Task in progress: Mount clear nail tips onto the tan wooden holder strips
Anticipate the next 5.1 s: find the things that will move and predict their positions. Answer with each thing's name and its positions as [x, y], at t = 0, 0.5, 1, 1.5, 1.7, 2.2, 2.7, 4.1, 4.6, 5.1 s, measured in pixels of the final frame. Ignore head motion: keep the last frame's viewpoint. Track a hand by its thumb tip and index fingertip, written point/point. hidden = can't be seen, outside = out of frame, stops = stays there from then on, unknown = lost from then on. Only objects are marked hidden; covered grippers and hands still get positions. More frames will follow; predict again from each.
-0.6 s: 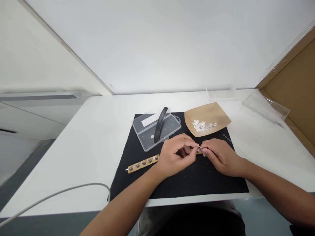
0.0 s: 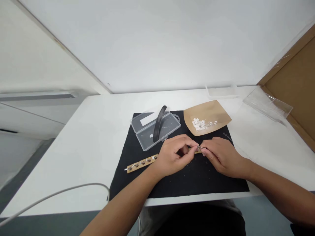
small metal nail tip stand: [200, 148] [199, 150] [199, 149] [200, 149] [200, 149] [201, 149] [201, 150] [199, 152] [205, 139] [211, 126]
left hand: [196, 147]/[199, 149] [198, 149]/[200, 153] [201, 150]/[199, 154] [200, 150]/[202, 153] [200, 150]/[201, 152] [200, 154]/[201, 151] [201, 151]/[203, 156] [200, 147]/[196, 152] [193, 133]/[192, 137] [190, 124]/[195, 121]
right hand: [202, 151]/[203, 156] [202, 151]/[203, 159] [202, 149]/[207, 159] [203, 149]/[209, 161] [203, 149]/[209, 161] [203, 148]/[210, 161] [204, 149]/[208, 162] [202, 151]/[197, 152] [209, 143]/[203, 141] [212, 128]/[208, 124]

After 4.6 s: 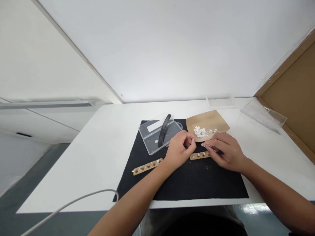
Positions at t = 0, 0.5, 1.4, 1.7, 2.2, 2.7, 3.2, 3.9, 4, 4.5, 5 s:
small metal nail tip stand: [205, 145] [211, 133] [200, 156] [199, 159] [193, 154] [193, 157] [193, 156] [193, 156] [193, 155] [192, 155] hidden
left hand: [195, 139]/[194, 142] [192, 131]/[196, 128] [198, 159]/[202, 151] [199, 161]/[202, 156] [193, 156]/[197, 153] [193, 158]/[194, 158] [193, 157]/[193, 157] [193, 157]/[193, 155] [193, 157]/[194, 155] [192, 157]/[196, 152] [196, 160]/[201, 158]
right hand: [209, 148]/[204, 147] [211, 134]/[208, 132] [200, 155]/[199, 160] [199, 158]/[198, 162] [201, 159]/[193, 149] [202, 157]/[198, 155] [201, 158]/[198, 155] [199, 154]/[199, 156] [199, 154]/[200, 156] [202, 154]/[200, 155] [198, 161]/[201, 164]

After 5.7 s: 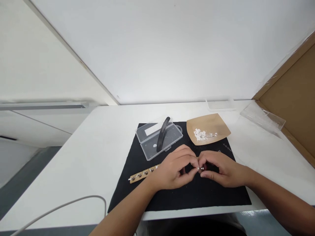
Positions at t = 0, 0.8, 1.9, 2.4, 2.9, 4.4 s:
small metal nail tip stand: [201, 168] [202, 161] [199, 159] stops
left hand: [197, 169]/[201, 169] [197, 165]/[204, 163] [196, 160]/[199, 159] [196, 158]/[199, 158] [196, 159]/[199, 158] [195, 161]/[198, 161]
right hand: [200, 175]/[202, 172] [203, 160]/[208, 176] [200, 160]/[203, 170] stops

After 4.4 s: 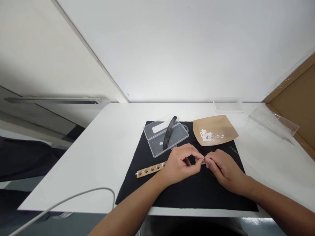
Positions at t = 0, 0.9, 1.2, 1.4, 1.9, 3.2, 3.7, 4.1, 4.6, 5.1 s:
left hand: [201, 161]/[204, 161] [201, 168]/[202, 165] [202, 167]/[202, 166] [202, 168]/[203, 166] [207, 168]/[205, 166] [204, 166]/[203, 165] [202, 161]/[203, 161] [203, 163]/[204, 164] [205, 163]/[203, 160] [206, 162]/[206, 159]
right hand: [206, 161]/[207, 169] [206, 163]/[206, 172] [205, 163]/[206, 174] [205, 163]/[208, 175] [206, 161]/[210, 174] [208, 163]/[207, 170] [207, 161]/[206, 166] [207, 162]/[205, 166] [208, 157]/[205, 159] [207, 163]/[207, 163]

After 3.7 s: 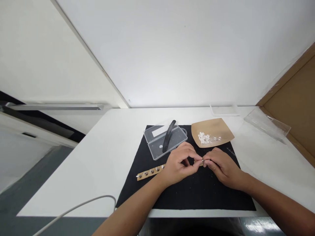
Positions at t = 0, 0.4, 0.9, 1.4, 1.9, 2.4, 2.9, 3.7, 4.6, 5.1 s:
small metal nail tip stand: [203, 161] [204, 161] [202, 160] [205, 160] [203, 158] [200, 159] [200, 161] [202, 161] [202, 162] [204, 151]
left hand: [200, 162]/[201, 161] [201, 164]/[202, 164] [203, 163]/[201, 161] [204, 162]/[204, 159] [200, 159]/[203, 157] [197, 160]/[200, 159] [197, 163]/[198, 161] [203, 161]/[202, 164] [204, 159]/[201, 165] [201, 151]/[200, 154]
right hand: [205, 161]/[204, 167] [205, 162]/[204, 167] [206, 158]/[203, 160] [205, 163]/[205, 163] [205, 158]/[205, 159] [202, 160]/[204, 163] [202, 162]/[202, 165] [204, 163]/[201, 168] [205, 160]/[201, 162] [210, 153]/[204, 151]

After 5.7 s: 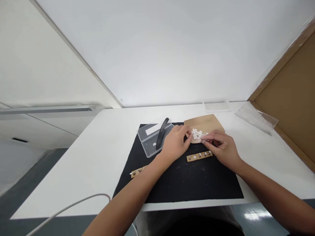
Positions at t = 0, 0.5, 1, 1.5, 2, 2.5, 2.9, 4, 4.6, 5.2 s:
small metal nail tip stand: [202, 140] [195, 144] [194, 155] [194, 155] [194, 156] [194, 154] [194, 156] [194, 157] [194, 157] hidden
left hand: [189, 135]/[190, 136] [197, 165]/[191, 154] [193, 161]/[190, 157] [193, 161]/[189, 158] [193, 161]/[189, 158] [193, 162]/[189, 158] [193, 162]/[189, 159] [192, 163]/[189, 158] [196, 162]/[196, 155] [195, 161]/[198, 159]
right hand: [203, 140]/[200, 139] [200, 146]/[195, 146] [197, 155]/[195, 156] [194, 158]/[196, 157] [195, 159]/[195, 158] [197, 154]/[195, 155] [196, 157]/[196, 158] [200, 156]/[202, 156] [200, 153]/[198, 156] [195, 160]/[198, 162]

